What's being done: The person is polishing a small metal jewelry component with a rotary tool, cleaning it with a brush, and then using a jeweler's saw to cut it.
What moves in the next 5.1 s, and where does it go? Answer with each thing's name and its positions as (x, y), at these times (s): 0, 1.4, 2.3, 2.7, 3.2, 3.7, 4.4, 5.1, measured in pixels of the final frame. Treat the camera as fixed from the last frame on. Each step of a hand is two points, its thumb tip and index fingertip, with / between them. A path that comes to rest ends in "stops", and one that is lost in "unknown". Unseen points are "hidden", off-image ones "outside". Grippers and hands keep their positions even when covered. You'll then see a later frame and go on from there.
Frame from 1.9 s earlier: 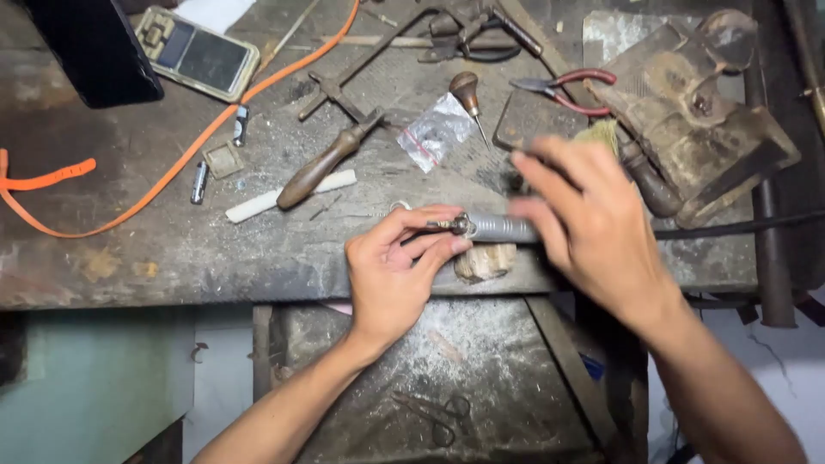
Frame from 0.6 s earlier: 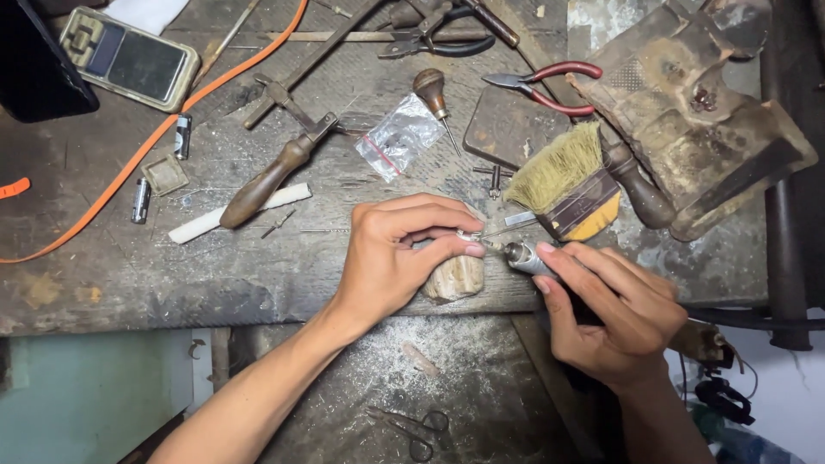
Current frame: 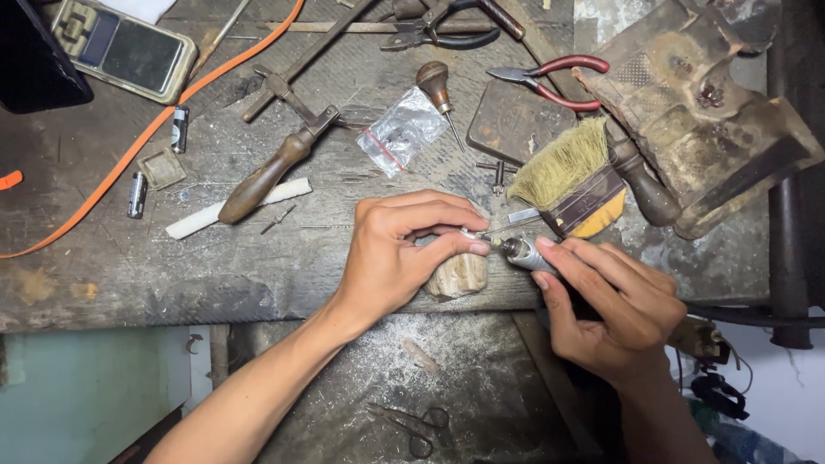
right hand: (543, 260)/(541, 245) (556, 260)/(558, 245) (542, 261)/(543, 245) stops

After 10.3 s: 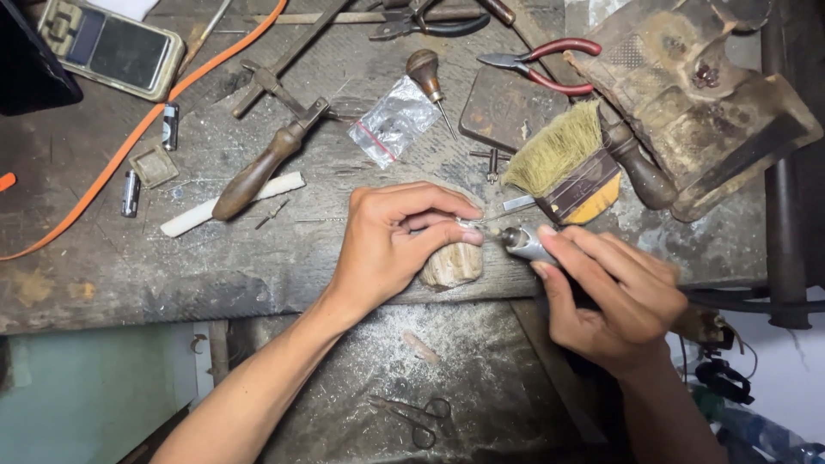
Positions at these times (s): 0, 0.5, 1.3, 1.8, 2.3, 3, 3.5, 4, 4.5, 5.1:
silver rotary tool handpiece: (532, 245) (527, 243) (529, 244) (527, 246) (647, 101) (614, 112) stops
silver ring: (465, 224) (467, 223) (468, 223) (466, 225) (465, 217) (406, 332) (413, 304) (414, 307) (419, 338) (430, 343)
yellow-handled bristle brush: (567, 166) (567, 166) (567, 166) (567, 166) (567, 166) (582, 164) (627, 241) (494, 284) (590, 251) (569, 228)
left hand: (480, 227)/(478, 216) (482, 228)/(479, 217) (480, 226)/(478, 215) (480, 228)/(478, 218) (473, 225)/(485, 202) (397, 348)/(399, 340) (414, 319)/(413, 297) (411, 322)/(420, 297) (410, 352)/(411, 337) (424, 356)/(419, 338)
right hand: (542, 252)/(543, 235) (537, 251)/(536, 231) (539, 253)/(541, 233) (535, 252)/(534, 233) (637, 99)/(657, 64) (549, 175)/(650, 116) (618, 243)/(649, 220) (524, 303)/(519, 275) (585, 245)/(653, 206) (433, 354)/(450, 330)

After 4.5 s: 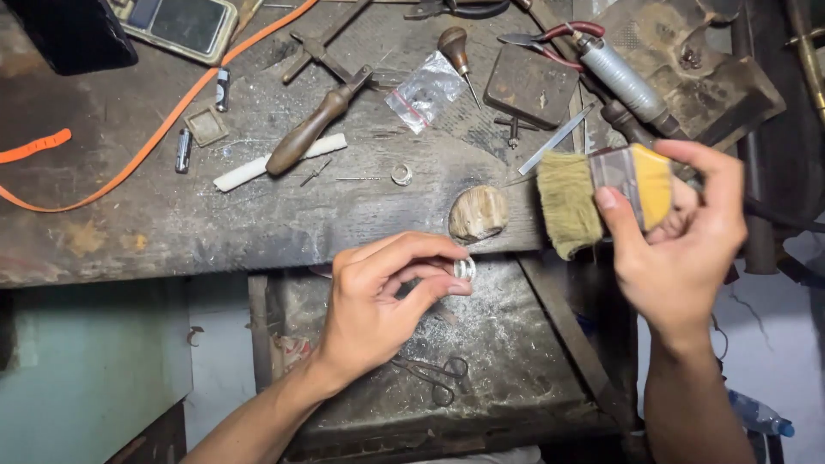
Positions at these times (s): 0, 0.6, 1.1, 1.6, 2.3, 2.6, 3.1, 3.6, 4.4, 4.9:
silver ring: (464, 268) (479, 266) (473, 246) (474, 246) (471, 246) (433, 230) (426, 214) (418, 222) stops
yellow-handled bristle brush: (606, 195) (583, 185) stops
jeweler's saw with wooden handle: (338, 70) (338, 70) (338, 70) (338, 70) (338, 70) (338, 70) (338, 70) (338, 70) (338, 70) (391, 77)
left hand: (460, 277)/(462, 262) (478, 273)/(474, 256) (456, 243)/(475, 229) (463, 244)/(476, 219) (468, 263)/(471, 220) (444, 232)/(438, 215) (440, 225)/(426, 209) (467, 332)/(501, 331) (395, 312)/(395, 279) (383, 243)/(383, 238)
right hand: (602, 190)/(661, 149) (487, 269)/(499, 250) (475, 257)/(491, 233) (466, 259)/(492, 225) (514, 252)/(535, 237) (557, 292)/(567, 282) (513, 315)/(520, 303) (503, 298)/(419, 307) (448, 110)/(439, 83) (394, 99)/(399, 81)

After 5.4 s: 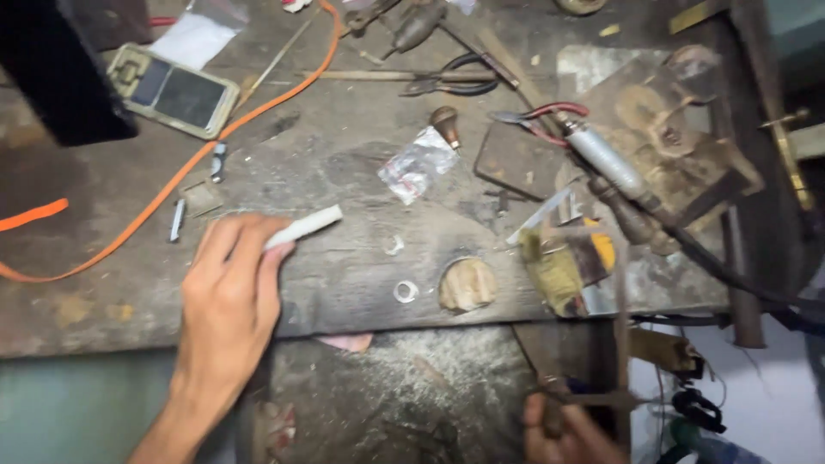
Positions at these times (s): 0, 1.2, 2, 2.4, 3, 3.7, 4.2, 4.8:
silver ring: (406, 291) (406, 291) (416, 290) (475, 280) stops
jeweler's saw with wooden handle: (606, 393) (509, 370) (608, 358) (603, 352) (469, 338) stops
white wax stick: (286, 233) (404, 401) (261, 213) stops
left hand: (278, 242)/(287, 227) (415, 382)/(433, 364) (424, 303)/(418, 274) (481, 294)/(476, 275) (455, 287)/(467, 290) (455, 288)/(468, 280) (474, 290)/(474, 279) (470, 287)/(474, 282)
right hand: (565, 397)/(537, 399) (473, 417)/(475, 391) (542, 414)/(562, 368) (557, 401)/(531, 383) (514, 375)/(507, 358) (505, 364)/(502, 346) (508, 363)/(503, 337) (511, 362)/(506, 339)

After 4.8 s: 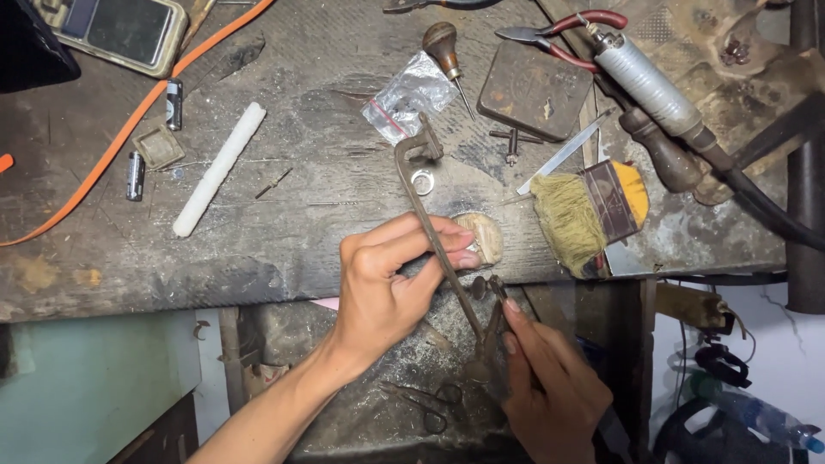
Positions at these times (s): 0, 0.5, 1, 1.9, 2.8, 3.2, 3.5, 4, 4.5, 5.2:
jeweler's saw with wooden handle: (464, 300) (463, 305) (470, 309) (466, 300) (468, 315) (481, 321) (476, 301) (499, 332) (486, 297) (500, 298)
left hand: (466, 250)/(471, 244) (451, 246)/(467, 237) (452, 243)/(468, 237) (452, 242)/(468, 239) (454, 243)/(468, 239) (448, 244)/(467, 252) (452, 243)/(469, 257) (459, 246)/(462, 251) stops
right hand: (514, 333)/(509, 307) (514, 335)/(509, 315) (519, 341)/(513, 323) (517, 334)/(514, 320) (520, 344)/(514, 353) (522, 348)/(521, 337) (518, 332)/(514, 315) (534, 378)/(525, 345) (514, 336)/(512, 320) (519, 343)/(519, 318)

